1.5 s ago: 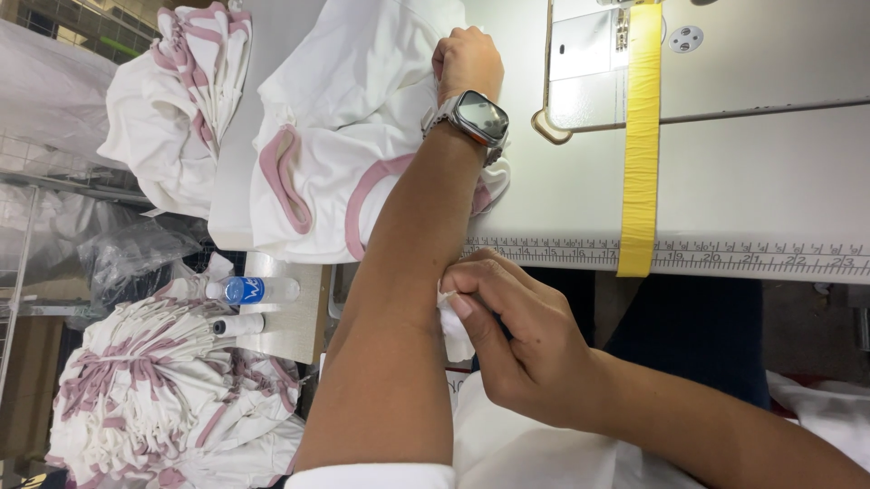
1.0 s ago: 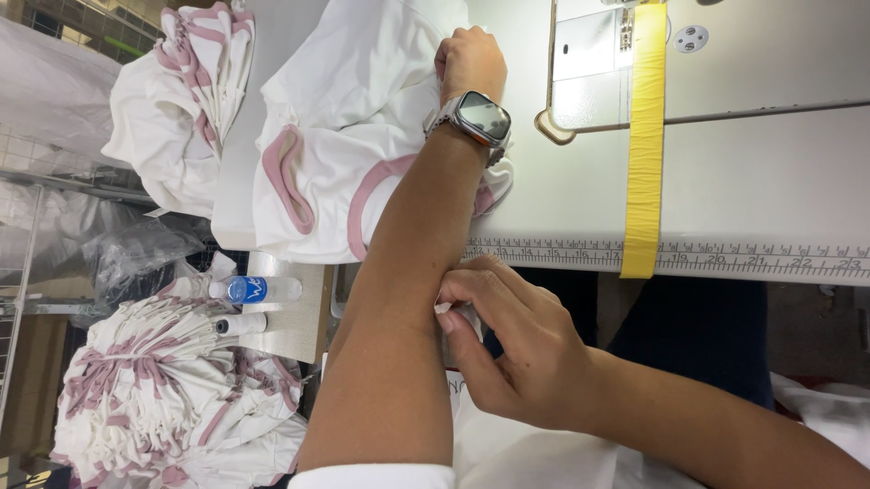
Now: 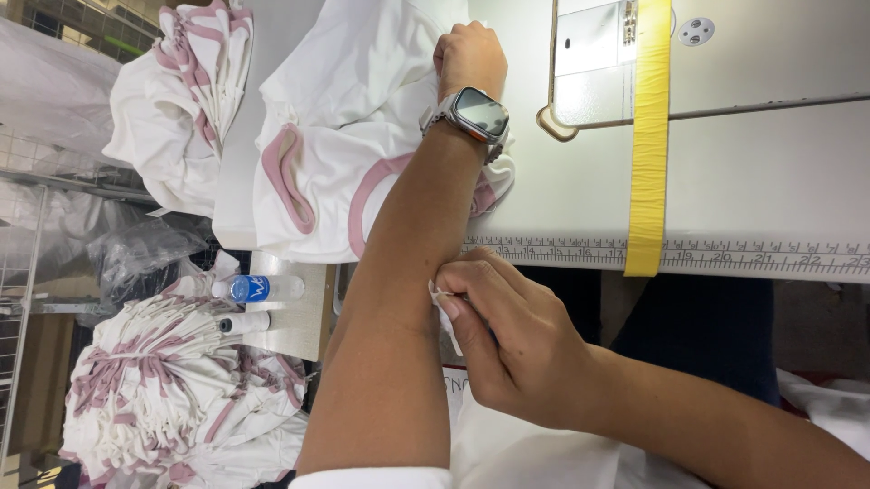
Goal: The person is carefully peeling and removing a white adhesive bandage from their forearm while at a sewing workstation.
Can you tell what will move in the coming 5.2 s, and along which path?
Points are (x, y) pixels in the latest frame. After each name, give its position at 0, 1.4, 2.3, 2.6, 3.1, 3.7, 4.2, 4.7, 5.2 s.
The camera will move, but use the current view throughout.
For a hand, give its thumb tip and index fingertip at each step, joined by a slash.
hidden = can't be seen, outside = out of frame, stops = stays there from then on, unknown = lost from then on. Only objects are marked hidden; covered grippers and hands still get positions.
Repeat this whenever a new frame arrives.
white adhesive bandage: (443, 310) (468, 335) hidden hidden hidden (427, 284) (434, 289) (416, 270) (417, 268)
left hand: (473, 68)/(471, 57) (482, 54)/(482, 57) (462, 71)/(469, 66) (463, 69)/(471, 65) (483, 65)/(482, 61) (489, 48)/(489, 57) stops
right hand: (456, 298)/(444, 304) (449, 335)/(434, 303) (441, 283)/(421, 248) (438, 277)/(418, 243) (427, 288)/(407, 270) (420, 281)/(420, 284) (427, 289)/(422, 284) (422, 271)/(418, 273) (425, 265)/(421, 271)

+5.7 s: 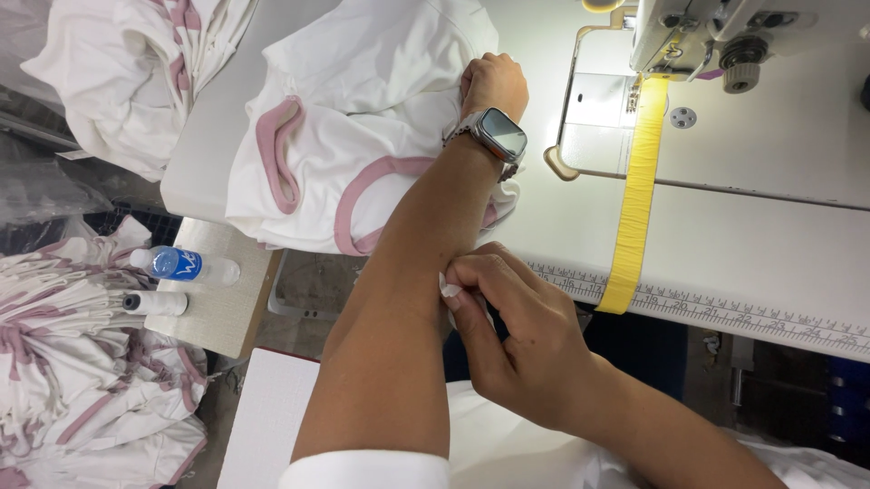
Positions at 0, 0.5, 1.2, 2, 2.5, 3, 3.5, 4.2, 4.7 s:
white adhesive bandage: (450, 289) (473, 316) (481, 307) (481, 306) (486, 315) (460, 305) stops
right hand: (460, 289)/(451, 289) (462, 317)/(464, 301) (471, 301)/(462, 294) (475, 297)/(464, 296) (478, 298)/(464, 296) stops

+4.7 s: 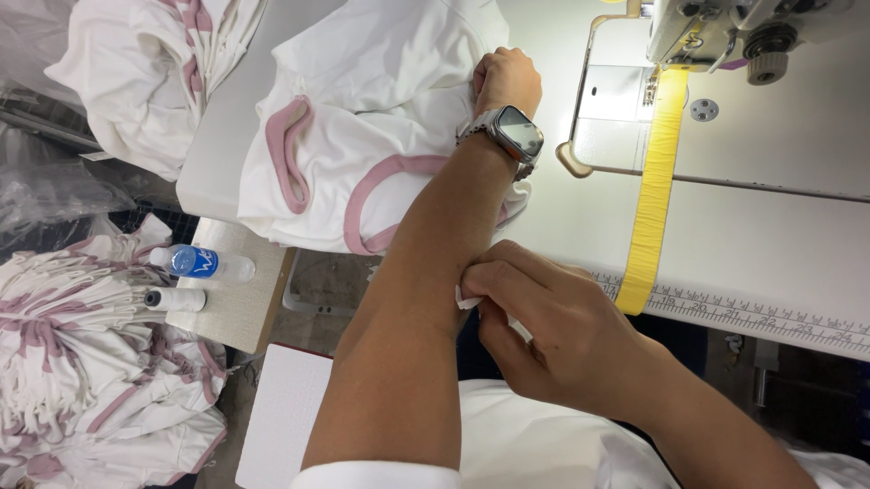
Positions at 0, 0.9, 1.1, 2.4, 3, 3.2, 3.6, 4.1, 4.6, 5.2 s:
white adhesive bandage: (469, 302) (468, 304) (495, 319) (457, 282) (457, 286) (457, 287) (459, 290) (463, 287) (464, 286) (470, 289)
right hand: (489, 298)/(466, 295) (493, 294)/(465, 297) (481, 315)/(472, 298) (501, 281)/(467, 266) (475, 273)/(461, 275) (476, 273)/(458, 277) (475, 274)/(458, 278) (481, 269)/(465, 280) (484, 273)/(465, 284) (479, 289)/(467, 288)

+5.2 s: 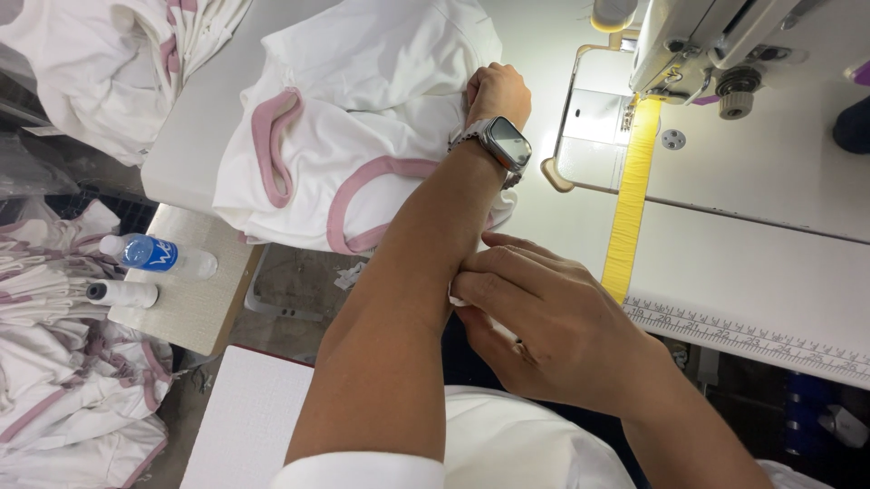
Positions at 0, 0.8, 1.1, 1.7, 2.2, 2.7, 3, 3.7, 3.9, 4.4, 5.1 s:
white adhesive bandage: (459, 300) (451, 293) (451, 290) (455, 286) (457, 290) (458, 296) (455, 305) (456, 304) (459, 303) (461, 296) (497, 328)
right hand: (468, 301)/(457, 299) (474, 290)/(452, 290) (478, 284)/(452, 287) (478, 281)/(455, 285) (474, 293)/(454, 289) (463, 300)/(455, 293) (464, 302)/(452, 293) (467, 294)/(453, 285) (473, 292)/(452, 282) (476, 285)/(453, 282) (471, 316)/(455, 295)

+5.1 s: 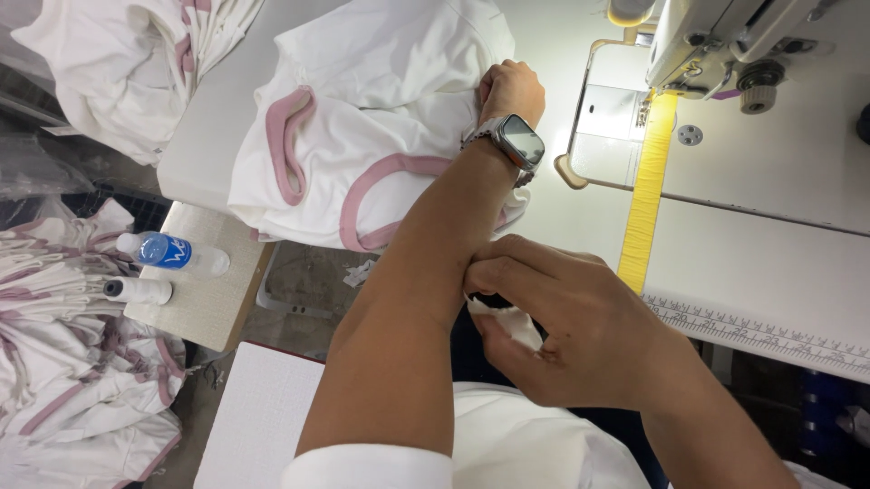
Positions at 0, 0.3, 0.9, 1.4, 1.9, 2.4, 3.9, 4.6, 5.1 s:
white adhesive bandage: (508, 322) (504, 312) (509, 323) (513, 333) (507, 319) (492, 387) (682, 311) (688, 307) (680, 287)
left hand: (508, 94)/(505, 103) (510, 96)/(508, 104) (520, 78)/(532, 58) (541, 51)/(540, 45) (546, 44)/(548, 46) (547, 49)/(547, 48) (677, 310)/(681, 292) (666, 327)/(700, 272) (677, 291)/(661, 292)
right hand: (482, 310)/(467, 289) (493, 302)/(475, 294) (495, 355)/(460, 363) (519, 324)/(494, 334) (524, 330)/(495, 336) (509, 365)/(491, 384) (717, 318)/(705, 283) (695, 304)/(719, 292) (673, 308)/(684, 283)

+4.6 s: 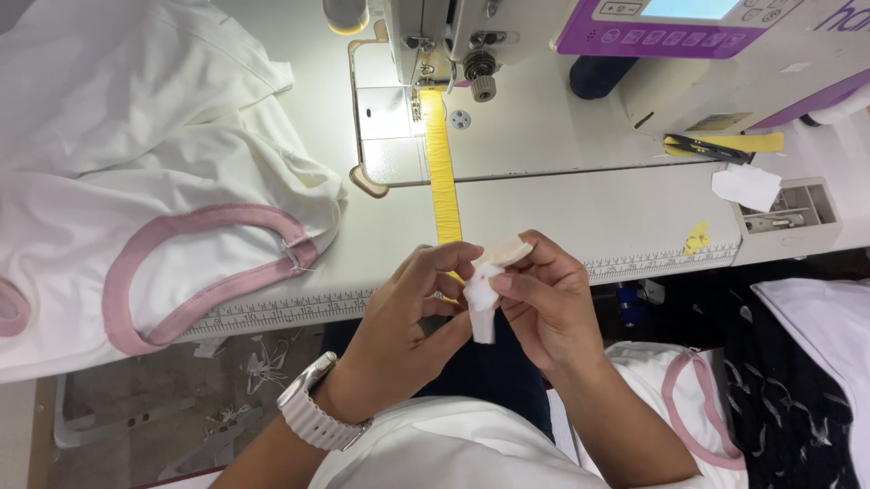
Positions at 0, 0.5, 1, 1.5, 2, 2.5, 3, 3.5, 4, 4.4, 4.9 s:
white adhesive bandage: (485, 287) (473, 273) (482, 278) (482, 275) (448, 287) (470, 272) (470, 269) (476, 287) (503, 299) (477, 289) (461, 261)
left hand: (473, 314)/(480, 257) (469, 280)/(458, 285) (466, 271)/(467, 270) (468, 272)/(473, 272) (438, 228)/(438, 245) (471, 268)/(477, 257) (460, 282)/(465, 270) (451, 295)/(456, 262) (454, 282)/(455, 265) (464, 282)/(461, 285) (450, 263)/(451, 274)
right hand: (493, 279)/(505, 262) (476, 291)/(478, 266) (486, 286)/(497, 287) (489, 283)/(507, 280) (472, 312)/(466, 320) (483, 278)/(490, 278) (481, 278)/(484, 235) (482, 269)/(488, 267) (512, 279)/(521, 264) (479, 278)/(465, 236) (466, 284)/(485, 269)

